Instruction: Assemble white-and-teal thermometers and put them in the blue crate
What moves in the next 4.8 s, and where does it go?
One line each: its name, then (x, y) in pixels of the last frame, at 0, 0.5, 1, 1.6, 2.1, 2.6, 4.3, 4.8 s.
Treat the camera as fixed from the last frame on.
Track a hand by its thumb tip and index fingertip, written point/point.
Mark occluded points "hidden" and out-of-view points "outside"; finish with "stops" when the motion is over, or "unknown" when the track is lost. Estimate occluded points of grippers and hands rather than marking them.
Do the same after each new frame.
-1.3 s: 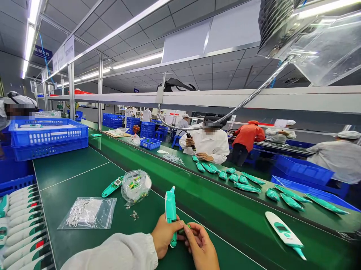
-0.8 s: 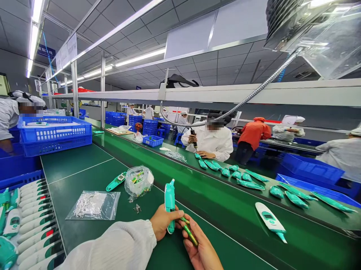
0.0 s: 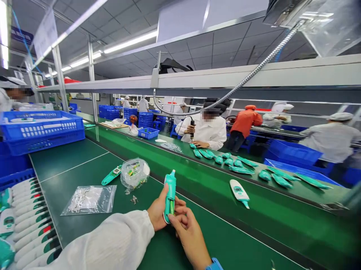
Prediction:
white-and-teal thermometer: (170, 197) (168, 195) (167, 199) (174, 204) (180, 174) (178, 170) (145, 162) (145, 162)
white-and-teal thermometer: (239, 193) (239, 193) (239, 193) (239, 193) (239, 193) (239, 193) (28, 257) (194, 247)
pair of green-and-yellow batteries: (171, 208) (177, 212) (176, 213) (173, 223) hidden hidden hidden hidden
left hand: (166, 183)/(177, 201) (181, 196)/(175, 199) (180, 199)/(177, 204) (186, 213)/(183, 213) (183, 181)/(179, 178) (184, 178)/(178, 168) (54, 228)/(62, 218) (203, 239)/(193, 224)
right hand: (169, 213)/(173, 213) (181, 208)/(185, 203) (189, 206)/(186, 207) (175, 217)/(181, 208) (183, 214)/(181, 211) (182, 213)/(178, 214) unknown

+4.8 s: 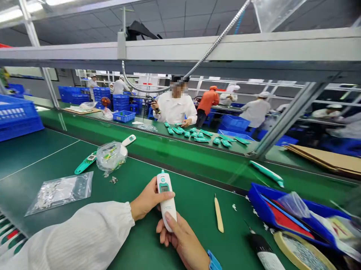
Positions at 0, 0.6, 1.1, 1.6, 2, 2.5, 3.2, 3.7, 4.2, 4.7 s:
white-and-teal thermometer: (166, 199) (161, 181) (196, 195) (192, 190) (186, 197) (172, 212) (180, 226) (187, 237) (179, 233) (179, 234)
pair of green-and-yellow batteries: hidden hidden hidden (172, 211) (129, 166) (124, 170) stops
black electric screwdriver: (266, 255) (266, 255) (266, 255) (266, 255) (266, 255) (266, 255) (266, 255) (272, 261) outside (251, 249)
left hand: (173, 191)/(166, 183) (168, 207)/(166, 198) (153, 174)/(158, 174) (179, 224)/(178, 202) (141, 169)/(140, 166) (172, 218)/(179, 198) (173, 200)/(180, 214) (182, 208)/(197, 225) (180, 208)/(194, 225) (182, 210)/(195, 228)
right hand: (167, 209)/(157, 210) (172, 208)/(172, 209) (203, 189)/(204, 205) (206, 187)/(204, 197) (197, 189)/(200, 202) (186, 196)/(185, 204) outside unknown

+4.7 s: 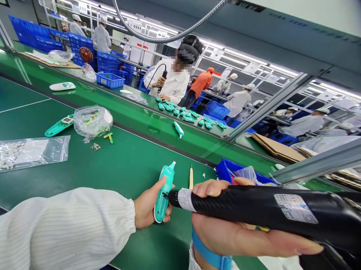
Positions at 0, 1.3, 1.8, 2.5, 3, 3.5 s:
white-and-teal thermometer: (164, 194) (164, 193) (160, 188) stops
left hand: (166, 174)/(175, 189) (179, 198)/(174, 192) (174, 193)/(169, 187) (172, 191)/(167, 185) (174, 196)/(170, 188) (173, 195)/(169, 188)

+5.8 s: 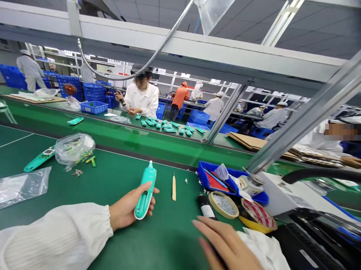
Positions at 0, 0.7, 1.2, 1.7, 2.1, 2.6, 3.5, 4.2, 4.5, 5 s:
white-and-teal thermometer: (146, 192) (144, 175) (130, 170) (131, 162) (137, 170) (116, 161) (150, 218) (140, 218) (137, 221) (135, 222)
white thermometer front cover: hidden hidden hidden hidden (145, 175) (146, 164) (137, 172) stops
wooden-handled pick tool: (174, 187) (174, 187) (174, 187) (174, 187) (174, 187) (174, 187) (174, 187) (170, 190) (182, 203) (183, 215)
left hand: (151, 181)/(158, 191) (139, 210)/(148, 190) (146, 194)/(147, 180) (142, 181)/(135, 175) (143, 192)/(140, 186) (126, 171)/(123, 163) (156, 206)/(159, 201) (137, 228)/(142, 217) (138, 233)/(149, 209) (150, 242)/(154, 215)
right hand: (189, 240)/(179, 218) (149, 149)/(148, 146) (131, 151)/(129, 148) (143, 145)/(134, 147) (141, 151)/(144, 157) (152, 151)/(153, 160) (136, 231)/(141, 224) (175, 188)/(171, 190) (174, 206)/(176, 206) (168, 215)/(165, 214)

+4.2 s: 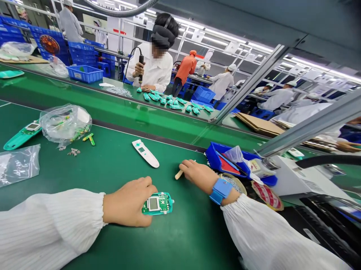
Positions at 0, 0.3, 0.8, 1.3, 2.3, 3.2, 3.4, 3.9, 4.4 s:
white-and-teal thermometer: (152, 205) (149, 207) (146, 208) (146, 206) (145, 209) stops
wooden-handled pick tool: (181, 173) (198, 189) (194, 194) (188, 193) (188, 205) (190, 207) (189, 212) (190, 212) (195, 208)
left hand: (149, 215)/(154, 202) (151, 220)/(162, 195) (166, 232)/(167, 201) (168, 216)/(167, 203) (164, 202)/(163, 209) stops
right hand: (187, 171)/(182, 173) (192, 194)/(193, 193) (185, 204)/(182, 202) (180, 206)/(177, 204) (177, 213)/(172, 208) (177, 215)/(174, 209) (176, 217)/(172, 211) (177, 215)/(173, 208) (181, 211)/(181, 206)

